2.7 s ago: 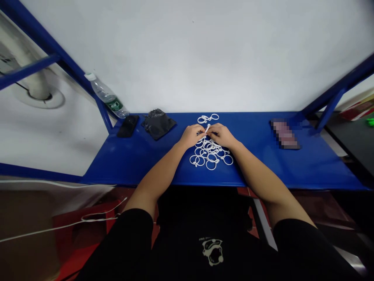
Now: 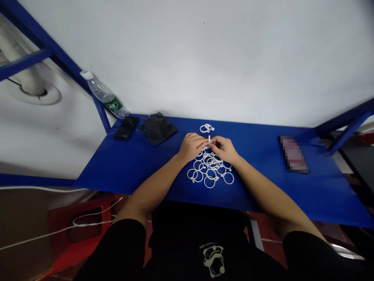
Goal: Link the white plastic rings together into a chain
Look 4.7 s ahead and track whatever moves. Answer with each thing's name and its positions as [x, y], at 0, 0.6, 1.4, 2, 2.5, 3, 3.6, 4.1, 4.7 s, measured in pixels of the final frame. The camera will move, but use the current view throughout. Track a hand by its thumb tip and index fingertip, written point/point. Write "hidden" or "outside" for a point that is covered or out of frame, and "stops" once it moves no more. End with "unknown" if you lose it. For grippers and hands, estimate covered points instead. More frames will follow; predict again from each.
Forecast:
white plastic ring: [207, 126] [207, 126] [207, 126] [207, 126] [207, 126] [212, 132] [205, 136] hidden hidden
left hand: [207, 142]/[208, 142] [206, 140]/[206, 141] [207, 142]/[208, 141] [205, 139]/[206, 140] [206, 142]/[208, 143] [204, 139]/[205, 140] [206, 140]/[207, 141] [203, 136]/[206, 133] [201, 141]/[203, 137]
right hand: [208, 144]/[208, 145] [207, 141]/[207, 143] [214, 135]/[212, 133] [208, 139]/[207, 140] [213, 138]/[207, 137] [215, 134]/[214, 134] [206, 143]/[206, 138] [211, 135]/[210, 135] [210, 138]/[208, 138]

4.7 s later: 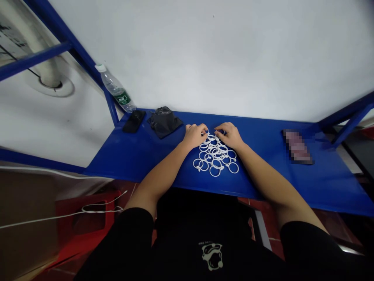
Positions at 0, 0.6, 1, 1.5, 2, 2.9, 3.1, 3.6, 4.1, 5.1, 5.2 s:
white plastic ring: hidden hidden hidden hidden [216, 135] [216, 136] [216, 131] [225, 123] stops
white plastic ring: hidden hidden hidden hidden hidden hidden hidden [210, 133] [214, 133] [225, 126] [233, 127]
left hand: [205, 134]/[207, 131] [206, 133]/[207, 135] [207, 131]/[210, 132] [209, 136]/[211, 137] [214, 136]/[217, 134] [216, 137]/[214, 138] [214, 137]/[214, 131] [208, 131]/[208, 134] [212, 132]/[212, 134] [207, 130]/[206, 133] [207, 128]/[206, 130]
right hand: [215, 132]/[213, 131] [213, 135]/[210, 134] [213, 134]/[211, 133] [220, 136]/[218, 135] [217, 130]/[217, 132] [218, 135]/[218, 136] [221, 129]/[219, 128] [217, 129]/[215, 127] [214, 133]/[211, 131] [221, 126]/[220, 125] [215, 131]/[212, 129]

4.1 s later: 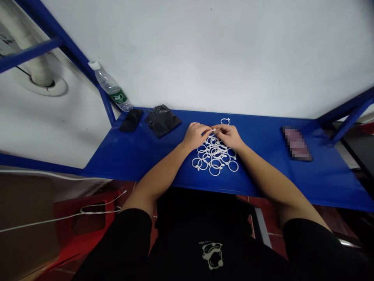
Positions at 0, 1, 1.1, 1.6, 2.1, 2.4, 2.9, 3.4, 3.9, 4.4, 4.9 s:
white plastic ring: [213, 130] [225, 124] [233, 125] stops
white plastic ring: hidden hidden [210, 129] [212, 132] [213, 128] [214, 128] [217, 131] [216, 132] [223, 126] hidden hidden
right hand: [213, 131]/[211, 129] [221, 124]/[219, 122] [214, 128]/[212, 127] [211, 134]/[210, 132] [216, 127]/[215, 127] [216, 128]/[213, 126] [220, 131]/[215, 131] [220, 131]/[214, 132] [228, 123]/[222, 120] [214, 129]/[213, 129] [213, 131]/[211, 131]

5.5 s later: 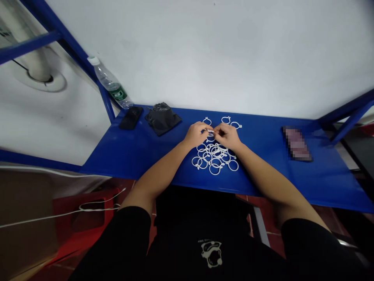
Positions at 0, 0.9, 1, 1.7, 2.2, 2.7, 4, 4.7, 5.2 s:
white plastic ring: [211, 131] [220, 124] stops
white plastic ring: hidden [211, 137] [212, 136] [212, 131] [211, 130] [220, 125] hidden hidden hidden
white plastic ring: hidden hidden hidden hidden hidden [202, 135] [221, 128] hidden hidden
left hand: [205, 130]/[213, 129] [202, 132]/[204, 131] [203, 134]/[205, 134] [209, 132]/[214, 132] [204, 129]/[212, 127] [202, 130]/[200, 132] [211, 132]/[212, 128] [211, 133]/[215, 131] [206, 133]/[211, 133]
right hand: [214, 133]/[214, 134] [210, 141]/[211, 139] [210, 141]/[213, 140] [214, 132]/[212, 134] [212, 133]/[210, 133] [216, 129]/[214, 126] [224, 125]/[219, 121] [217, 133]/[215, 133] [211, 136]/[210, 137]

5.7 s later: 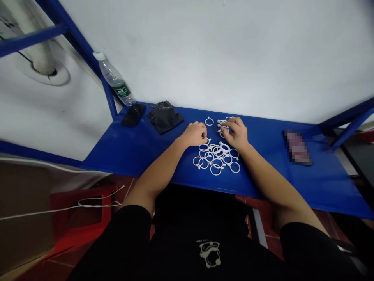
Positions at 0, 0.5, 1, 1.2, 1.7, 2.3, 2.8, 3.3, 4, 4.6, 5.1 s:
white plastic ring: hidden [212, 134] [219, 133] [224, 130] hidden hidden hidden hidden hidden hidden hidden
white plastic ring: hidden hidden hidden hidden [209, 134] [219, 131] [219, 133] [219, 113] stops
left hand: [204, 139]/[204, 139] [211, 130]/[210, 132] [216, 133]/[214, 134] [208, 132]/[212, 129] [205, 131]/[207, 132] [213, 131]/[212, 134] [215, 134]/[215, 135] [216, 144]/[218, 141] [211, 141]/[211, 145] [217, 142]/[214, 145] [216, 137]/[214, 139]
right hand: [221, 127]/[220, 125] [216, 132]/[212, 133] [222, 131]/[218, 134] [228, 126]/[221, 122] [216, 131]/[213, 130] [218, 132]/[216, 132] [222, 133]/[219, 133] [228, 123]/[227, 121] [224, 143]/[221, 143] [221, 143]/[218, 143] [220, 136]/[217, 136]

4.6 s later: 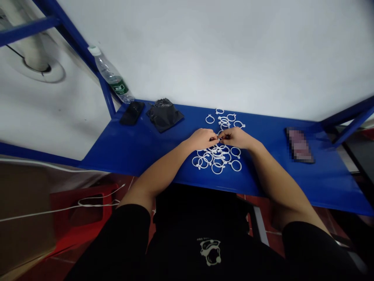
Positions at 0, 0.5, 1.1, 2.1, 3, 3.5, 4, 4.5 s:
white plastic ring: [218, 140] [218, 136] [219, 130] hidden hidden hidden hidden hidden
white plastic ring: hidden hidden hidden [226, 141] [229, 131] hidden hidden hidden
left hand: [217, 140]/[215, 144] [216, 135]/[214, 138] [215, 131]/[212, 134] [222, 137]/[226, 137] [212, 135]/[220, 131] [207, 131]/[213, 127] [210, 131]/[216, 129] [213, 129]/[219, 126]
right hand: [222, 142]/[218, 141] [221, 134]/[218, 135] [226, 132]/[220, 129] [223, 139]/[225, 140] [230, 129]/[231, 131] [221, 135]/[218, 129] [215, 142]/[213, 140] [218, 141]/[215, 141]

